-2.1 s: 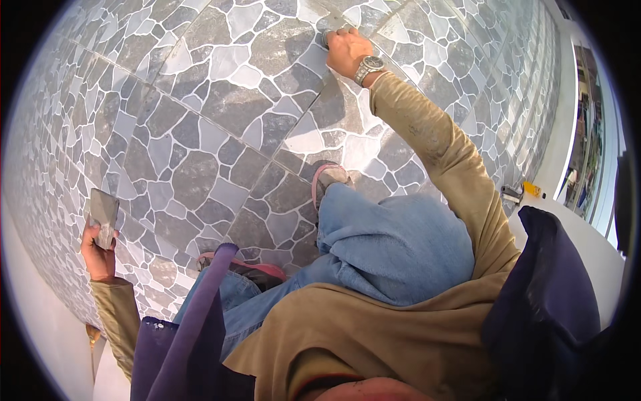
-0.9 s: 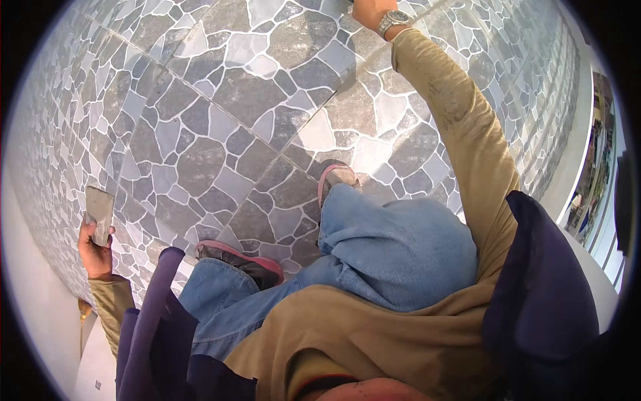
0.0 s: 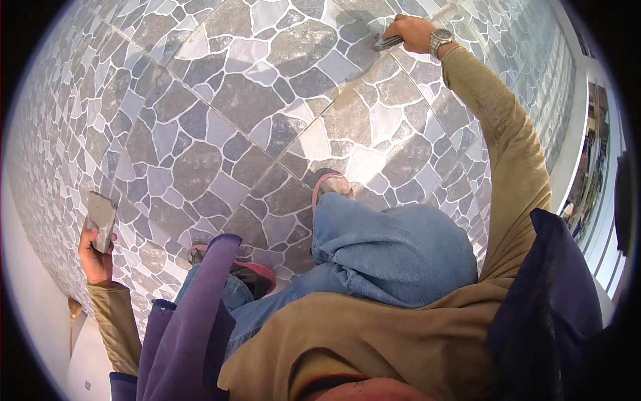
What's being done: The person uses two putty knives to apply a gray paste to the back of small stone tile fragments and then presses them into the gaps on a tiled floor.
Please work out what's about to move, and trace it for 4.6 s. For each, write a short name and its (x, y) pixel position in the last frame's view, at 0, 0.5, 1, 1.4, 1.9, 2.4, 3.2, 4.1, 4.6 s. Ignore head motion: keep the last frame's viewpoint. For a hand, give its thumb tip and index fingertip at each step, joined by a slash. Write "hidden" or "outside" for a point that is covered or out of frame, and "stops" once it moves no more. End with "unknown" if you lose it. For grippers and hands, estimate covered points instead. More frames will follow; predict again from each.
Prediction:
gray putty knife: (100, 221) (107, 235) (101, 232) (110, 217) (186, 161) (303, 138) (320, 106) (100, 178) (99, 176)
dark-handled putty knife: (388, 41) (368, 13) (369, 16) (346, 15) (416, 57) (349, 116) (376, 119) (389, 79) (360, 81)
left hand: (91, 228)/(95, 210) (98, 240)/(103, 226) (90, 241)/(94, 221) (99, 224)/(101, 204) (171, 167)/(182, 138) (294, 140)/(303, 118) (293, 121)/(308, 98) (108, 195)/(94, 176) (107, 193)/(95, 174)
right hand: (396, 32)/(386, 27) (387, 16)/(376, 12) (383, 13)/(370, 9) (378, 16)/(363, 10) (421, 73)/(417, 53) (376, 135)/(348, 113) (400, 120)/(383, 113) (409, 95)/(392, 78) (368, 94)/(363, 81)

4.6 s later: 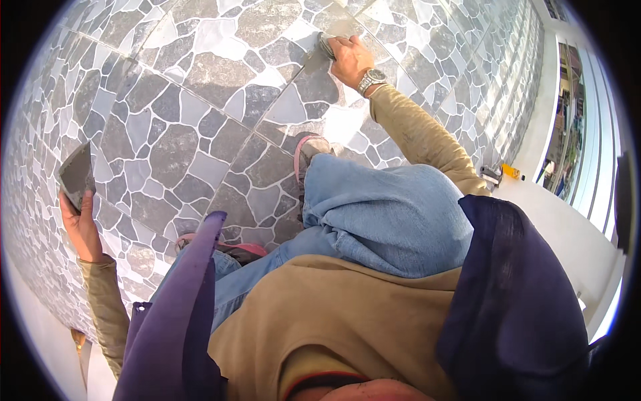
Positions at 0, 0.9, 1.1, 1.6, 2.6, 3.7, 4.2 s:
gray putty knife: (76, 175) (84, 162) (75, 174) (76, 169) (187, 99) (146, 23) hidden
dark-handled putty knife: (327, 46) (323, 53) (335, 71) (293, 87) (287, 3) outside hidden
left hand: (85, 191)/(72, 175) (91, 175)/(80, 159) (82, 187)/(72, 173) (84, 184)/(74, 170) (168, 106)/(189, 92) (138, 34)/(139, 2) unknown
right hand: (337, 57)/(331, 45) (349, 68)/(323, 47) (357, 89)/(331, 70) (305, 98)/(299, 87) (304, 26)/(292, 1) outside unknown

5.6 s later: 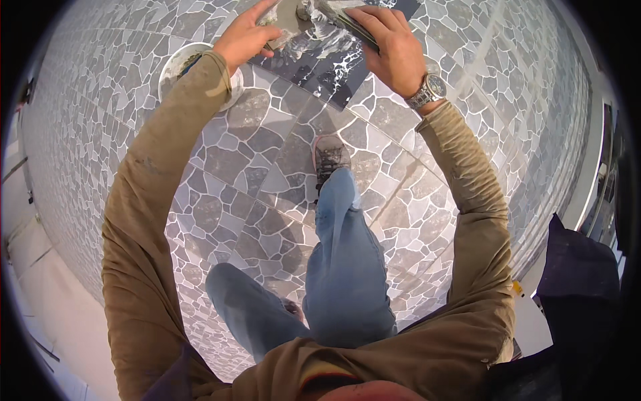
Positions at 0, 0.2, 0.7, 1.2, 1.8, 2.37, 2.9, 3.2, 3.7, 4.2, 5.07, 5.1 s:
gray putty knife: (283, 20) outside outside (301, 86) (298, 88) (266, 117) (272, 103) (263, 102) (252, 104) (250, 103) (262, 89) (262, 89)
dark-handled putty knife: (349, 25) outside outside outside outside (349, 15) (347, 13) outside (335, 2) (364, 15) (350, 7) (349, 10)
left hand: (277, 17)/outside outside outside (294, 86)/(297, 74) (288, 85)/(293, 76) (257, 120)/(262, 109) (262, 103)/(267, 94) (254, 103)/(255, 89) (239, 106)/(242, 86) (238, 103)/(246, 91) (247, 87)/(258, 78) (247, 87)/(258, 78)
right hand: (370, 39)/(347, 9) outside outside (353, 9)/(343, 3) outside (364, 23)/(347, 19) (360, 14)/(346, 11) outside (346, 7)/(331, 4) (368, 14)/(373, 10) (357, 9)/(354, 2) (357, 12)/(354, 5)

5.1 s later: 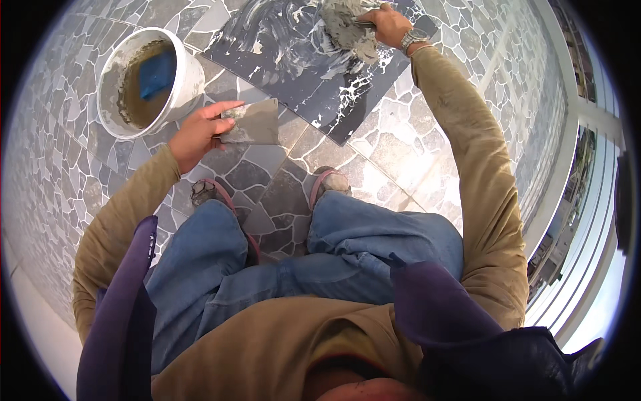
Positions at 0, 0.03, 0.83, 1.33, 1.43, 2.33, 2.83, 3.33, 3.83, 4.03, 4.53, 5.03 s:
gray putty knife: (249, 122) (249, 123) (255, 115) (290, 100) (281, 105) (269, 71) (282, 33) outside outside outside outside (301, 17)
dark-handled putty knife: (363, 21) (361, 24) (380, 30) (350, 7) (349, 16) (366, 24) outside outside outside outside outside outside
left hand: (231, 121)/(244, 106) (231, 120)/(244, 105) (236, 117)/(246, 99) (271, 104)/(278, 88) (263, 106)/(271, 90) (253, 70)/(261, 60) (263, 26)/(270, 19) outside outside unknown
right hand: (372, 25)/(369, 15) (371, 29)/(367, 18) (391, 37)/(386, 26) (363, 8)/(361, 2) (362, 24)/(352, 13) (366, 24)/(370, 29) outside (407, 12)/outside (403, 14)/outside (404, 16)/outside (416, 4)/outside outside

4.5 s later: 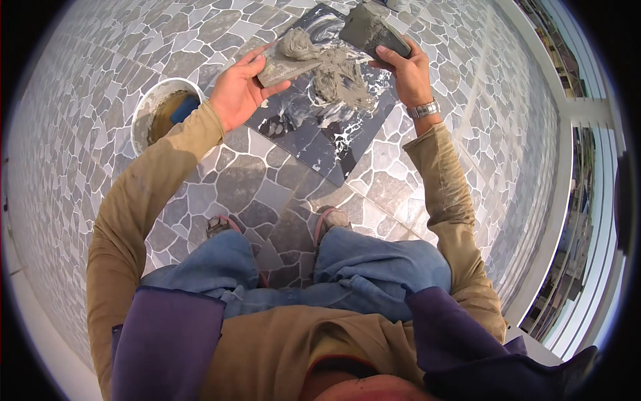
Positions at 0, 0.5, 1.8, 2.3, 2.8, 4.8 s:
gray putty knife: (285, 61) (295, 76) (296, 66) (279, 74) (279, 74) (493, 304)
dark-handled putty knife: (374, 35) (368, 44) (347, 56) (395, 33) (407, 91) hidden
left hand: (261, 54)/(275, 45) (276, 64)/(294, 61) (268, 59)/(286, 49) (254, 67)/(270, 56) (260, 62)/(275, 51) (501, 308)/(504, 304)
right hand: (382, 52)/(381, 36) (388, 46)/(378, 37) (352, 69)/(346, 43) (419, 45)/(410, 41) (408, 91)/(407, 89) (456, 380)/(462, 373)

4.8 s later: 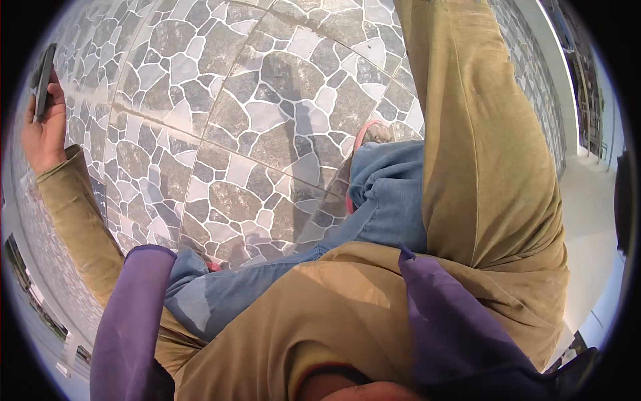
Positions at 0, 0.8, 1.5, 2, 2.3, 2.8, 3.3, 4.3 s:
gray putty knife: (44, 82) (68, 233) (55, 283) (52, 312) (82, 314) (210, 299) (399, 236) (457, 206)
dark-handled putty knife: hidden (153, 159) outside outside outside hidden hidden (489, 199)
right hand: outside (153, 175)/(148, 163) outside outside (238, 15)/(225, 11) (243, 114)/(224, 116) (216, 127)/(199, 135) (488, 178)/(495, 205)

